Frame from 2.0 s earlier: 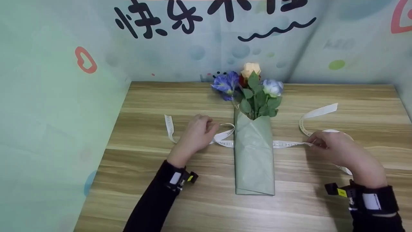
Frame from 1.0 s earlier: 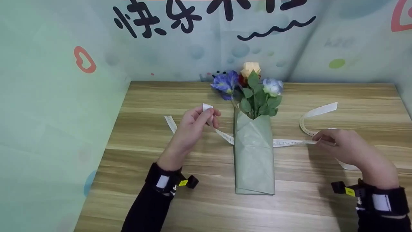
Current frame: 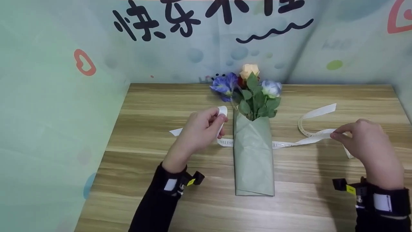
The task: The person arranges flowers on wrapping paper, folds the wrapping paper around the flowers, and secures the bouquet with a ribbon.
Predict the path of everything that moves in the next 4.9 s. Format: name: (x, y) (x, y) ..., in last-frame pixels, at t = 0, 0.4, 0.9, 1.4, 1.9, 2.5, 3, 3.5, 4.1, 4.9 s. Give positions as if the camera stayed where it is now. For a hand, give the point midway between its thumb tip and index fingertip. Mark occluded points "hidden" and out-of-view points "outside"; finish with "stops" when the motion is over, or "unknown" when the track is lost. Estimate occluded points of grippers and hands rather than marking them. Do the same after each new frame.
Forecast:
white printed ribbon: (277, 145) (277, 141) (276, 142) (276, 141) (276, 138) (275, 139) (268, 122) (255, 125) (256, 132) (254, 136)
left hand: (225, 117) (229, 122) (230, 123) (232, 125) (233, 126) (234, 126) (250, 134) (260, 137) (257, 132) (247, 126)
right hand: (331, 130) (331, 115) (332, 117) (313, 123) (317, 113) (318, 106) (272, 124) (259, 123) (258, 131) (258, 137)

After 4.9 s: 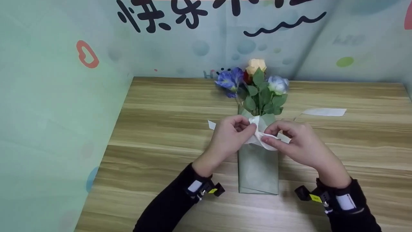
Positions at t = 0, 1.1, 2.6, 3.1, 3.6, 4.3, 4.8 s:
white printed ribbon: (260, 133) (260, 127) (263, 121) (266, 133) (253, 144) (248, 142) (249, 141)
left hand: (253, 123) (245, 110) (263, 149) (241, 142) (219, 142) (213, 140) (217, 146)
right hand: (264, 134) (270, 127) (270, 118) (276, 124) (270, 123) (280, 110) (287, 106)

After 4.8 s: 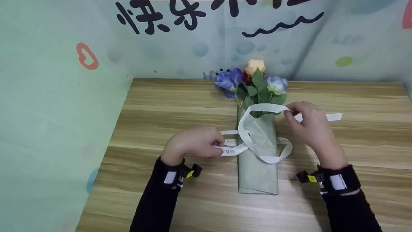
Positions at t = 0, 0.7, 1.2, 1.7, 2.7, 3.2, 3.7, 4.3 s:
white printed ribbon: (248, 142) (255, 141) (253, 144) (258, 135) (257, 128) (269, 121) (276, 112) (264, 122)
left hand: (216, 147) (221, 146) (219, 129) (233, 124) (245, 125) (237, 136) (243, 107) (261, 123)
right hand: (286, 107) (284, 107) (255, 137) (259, 134) (259, 127) (278, 116) (289, 107) (264, 120)

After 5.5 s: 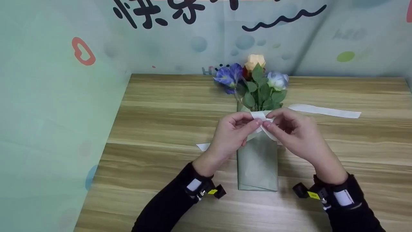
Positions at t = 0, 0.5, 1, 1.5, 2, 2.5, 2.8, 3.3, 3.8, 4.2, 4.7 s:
white printed ribbon: (260, 120) (261, 123) (262, 121) (263, 120) (260, 121) (260, 118) (260, 118) (260, 130) (258, 133) (257, 134) (256, 137)
left hand: (258, 118) (252, 112) (258, 123) (252, 133) (251, 126) (234, 116) (214, 112) (191, 124) (200, 126) (225, 138) (215, 136)
right hand: (265, 119) (269, 120) (273, 115) (270, 114) (267, 116) (279, 112) (288, 116) (312, 123) (303, 120) (271, 130) (287, 135)

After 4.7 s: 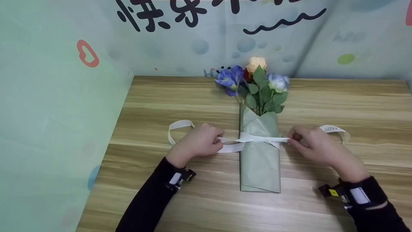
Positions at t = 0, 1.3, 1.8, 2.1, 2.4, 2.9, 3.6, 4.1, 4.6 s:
flower bouquet wrapped in green paper: (259, 126) (261, 128) (259, 127) (259, 128) (258, 125) (258, 124) (258, 124) (258, 124) (250, 128)
left hand: (217, 137) (215, 140) (237, 141) (229, 143) (211, 136) (202, 139) (208, 138) (230, 147) (234, 148)
right hand: (288, 136) (285, 137) (278, 141) (279, 138) (292, 141) (304, 139) (294, 137) (264, 139) (267, 142)

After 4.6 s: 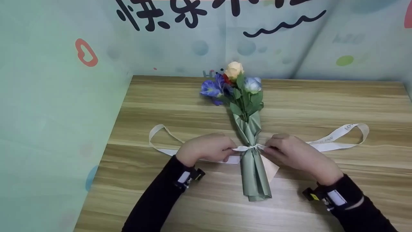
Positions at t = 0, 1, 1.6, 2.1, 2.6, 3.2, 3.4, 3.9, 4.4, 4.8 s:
white printed ribbon: (252, 148) (255, 150) (256, 152) (259, 148) (263, 147) stops
flower bouquet wrapped in green paper: (248, 131) (258, 132) (259, 134) (262, 131) (265, 131) stops
left hand: (231, 151) (230, 146) (227, 154) (225, 142) (228, 121) (260, 110) (259, 107) (253, 104) (255, 105) (257, 111)
right hand: (264, 146) (272, 147) (273, 147) (277, 139) (281, 132) (291, 132) (298, 131) (315, 135) (312, 130) (305, 121)

